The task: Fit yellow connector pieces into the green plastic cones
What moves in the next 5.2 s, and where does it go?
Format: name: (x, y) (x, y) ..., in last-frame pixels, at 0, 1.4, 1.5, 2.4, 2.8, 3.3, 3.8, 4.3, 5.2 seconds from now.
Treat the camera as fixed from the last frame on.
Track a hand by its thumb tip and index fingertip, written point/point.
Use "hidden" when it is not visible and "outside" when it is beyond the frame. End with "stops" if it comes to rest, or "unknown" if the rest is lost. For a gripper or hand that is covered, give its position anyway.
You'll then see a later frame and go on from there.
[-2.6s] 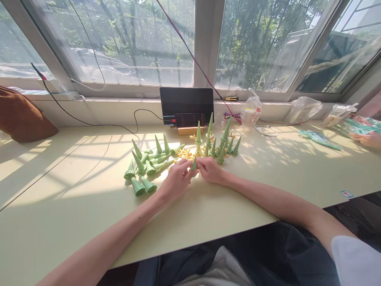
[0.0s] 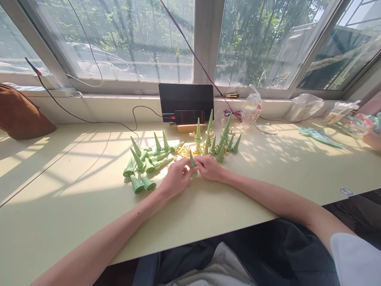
green plastic cone: (192, 162) (193, 162) (194, 162) (192, 162) (192, 161) (198, 166) (191, 161) (187, 155) (189, 156)
yellow connector piece: hidden hidden hidden hidden hidden hidden hidden (191, 158) (190, 168)
left hand: (197, 168)/(193, 173) (196, 168)/(192, 174) (196, 168)/(193, 174) (198, 167)/(196, 169) (198, 166)/(197, 169) (198, 171)/(199, 171) (199, 168)/(198, 168) (193, 159)/(190, 166) (192, 158)/(190, 171)
right hand: (196, 162)/(202, 167) (196, 163)/(202, 168) (197, 163)/(202, 168) (196, 160)/(204, 167) (196, 159)/(203, 168) (197, 161)/(205, 168) (196, 160)/(203, 168) (192, 163)/(199, 168) (189, 169)/(196, 172)

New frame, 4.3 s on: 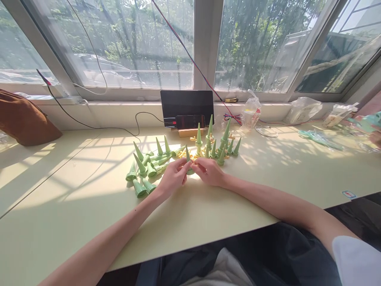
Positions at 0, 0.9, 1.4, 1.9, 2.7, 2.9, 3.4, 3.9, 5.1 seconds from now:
green plastic cone: (188, 159) (191, 160) (191, 161) (191, 161) (191, 160) (191, 160) (192, 160) (192, 160) (197, 171)
yellow connector piece: (193, 162) (192, 171) (192, 175) (193, 175) hidden hidden hidden hidden hidden
left hand: (194, 163)/(192, 170) (193, 162)/(192, 174) (192, 162)/(191, 176) (193, 163)/(190, 177) (194, 164)/(189, 174) (194, 164)/(190, 174) (194, 164)/(189, 174) (195, 164)/(190, 174) (198, 171)/(198, 172)
right hand: (193, 167)/(201, 172) (191, 173)/(198, 175) (191, 176)/(196, 178) (192, 175)/(198, 179) (196, 172)/(205, 179) (196, 173)/(204, 180) (196, 172)/(203, 180) (197, 171)/(204, 179) (199, 164)/(200, 169)

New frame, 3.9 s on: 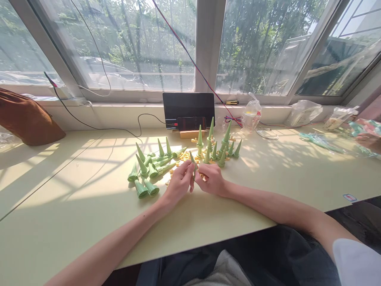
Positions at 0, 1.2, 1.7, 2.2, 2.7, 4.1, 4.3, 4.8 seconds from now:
green plastic cone: (193, 161) (198, 172) (204, 160) (207, 158) (213, 152) (210, 146) (209, 146) (208, 153)
left hand: (196, 165)/(192, 175) (199, 172)/(199, 173) (197, 171)/(197, 179) (203, 178)/(189, 187) (206, 185)/(193, 193) (207, 188)/(195, 197) stops
right hand: (198, 172)/(205, 180) (200, 165)/(201, 170) (209, 156)/(209, 160) (213, 151)/(213, 156) (220, 145)/(220, 150) (215, 141)/(214, 144) (214, 141)/(214, 145) (209, 144)/(216, 152)

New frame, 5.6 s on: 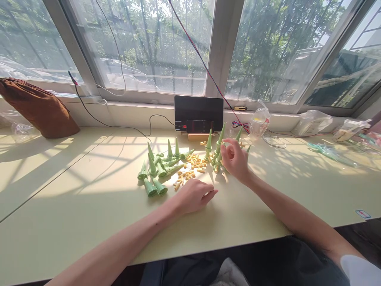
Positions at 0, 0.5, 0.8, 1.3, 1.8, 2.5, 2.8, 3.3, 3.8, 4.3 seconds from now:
green plastic cone: (173, 169) (173, 169) (173, 169) hidden hidden (188, 156) (187, 154) (188, 152) (193, 155) (196, 155)
left hand: (215, 191)/(203, 200) (216, 197)/(206, 205) (218, 197)/(206, 205) (177, 168)/(178, 168) (175, 167)/(180, 166) (191, 159)/(189, 156) (191, 158)/(191, 158) (194, 157)/(192, 159) (200, 166)/(197, 162) (201, 166)/(197, 163)
right hand: (222, 148)/(223, 144) (204, 170)/(201, 172) (201, 176)/(196, 175) (200, 176)/(198, 175) (201, 176)/(198, 176) (200, 177)/(196, 172) (198, 179)/(192, 174) (201, 175)/(199, 173) stops

